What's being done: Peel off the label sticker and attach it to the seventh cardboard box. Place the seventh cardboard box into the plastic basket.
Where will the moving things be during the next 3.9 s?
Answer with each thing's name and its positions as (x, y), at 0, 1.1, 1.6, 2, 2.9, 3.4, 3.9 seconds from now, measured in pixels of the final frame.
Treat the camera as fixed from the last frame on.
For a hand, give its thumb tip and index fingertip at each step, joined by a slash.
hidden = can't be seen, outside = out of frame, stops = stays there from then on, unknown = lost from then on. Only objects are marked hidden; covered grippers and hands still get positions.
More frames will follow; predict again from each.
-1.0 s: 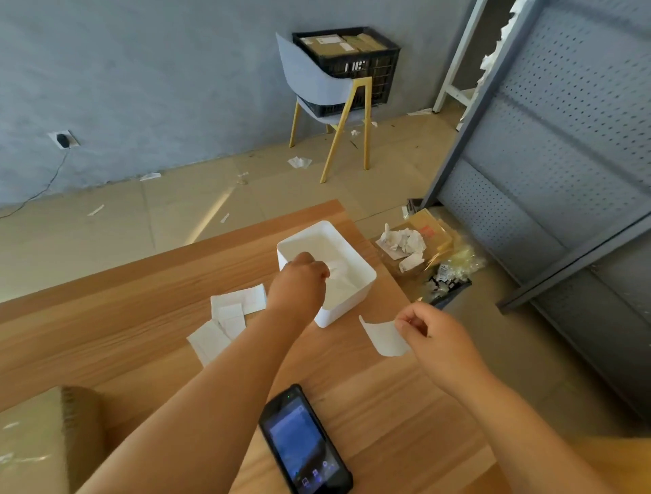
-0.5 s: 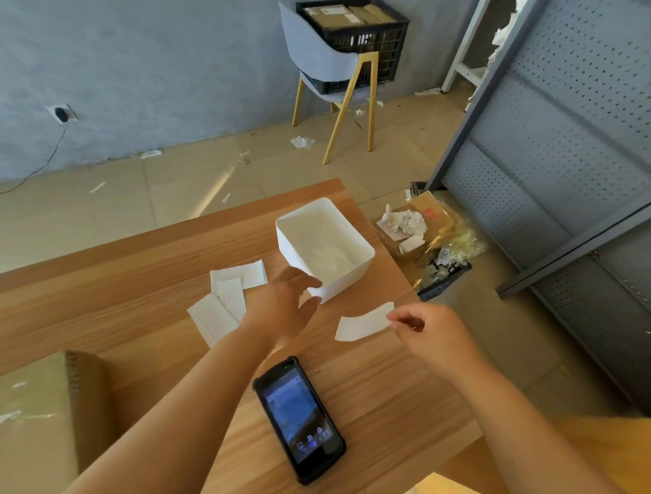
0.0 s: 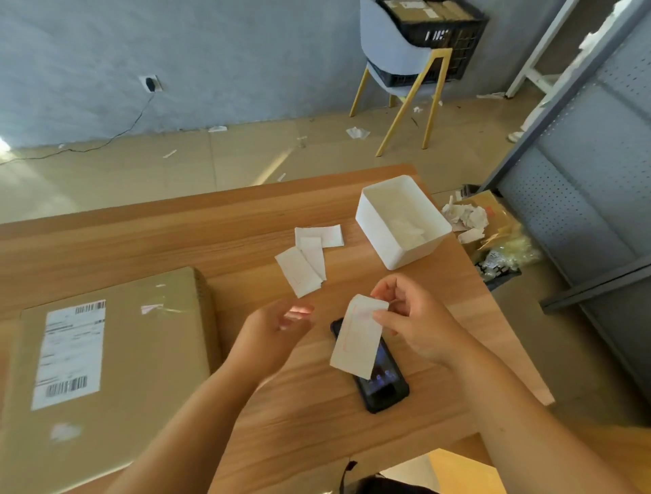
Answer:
white label sticker: (358, 336) (75, 414) (48, 439) (53, 438) (52, 439) (75, 442) outside
flat brown cardboard box: (110, 377) (110, 377) (110, 377) (110, 377) (110, 377) (113, 385) outside
left hand: (313, 315)/(316, 308) (17, 429)/(17, 421) outside (11, 448)/(2, 457) outside (20, 440)/(33, 428) outside
right hand: (372, 313)/(371, 300) (121, 403)/(130, 404) (91, 412)/(95, 409) (98, 413)/(100, 408) (154, 393)/(166, 366) (183, 364)/(205, 353) outside/(10, 396)

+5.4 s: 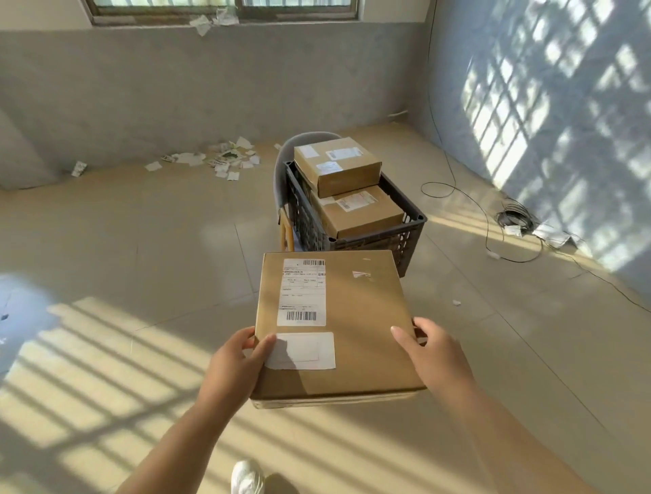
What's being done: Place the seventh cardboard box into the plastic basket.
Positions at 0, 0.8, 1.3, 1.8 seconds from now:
white label sticker: (301, 350) (323, 206) (348, 193) (344, 183)
flat brown cardboard box: (335, 324) (350, 202) (370, 198) (364, 187)
left hand: (270, 332)/(265, 332) (314, 185)/(314, 187) (341, 183)/(343, 179) (336, 182)/(340, 181)
right hand: (394, 327)/(400, 327) (380, 224)/(383, 228) (390, 214)/(396, 224) (365, 206)/(379, 212)

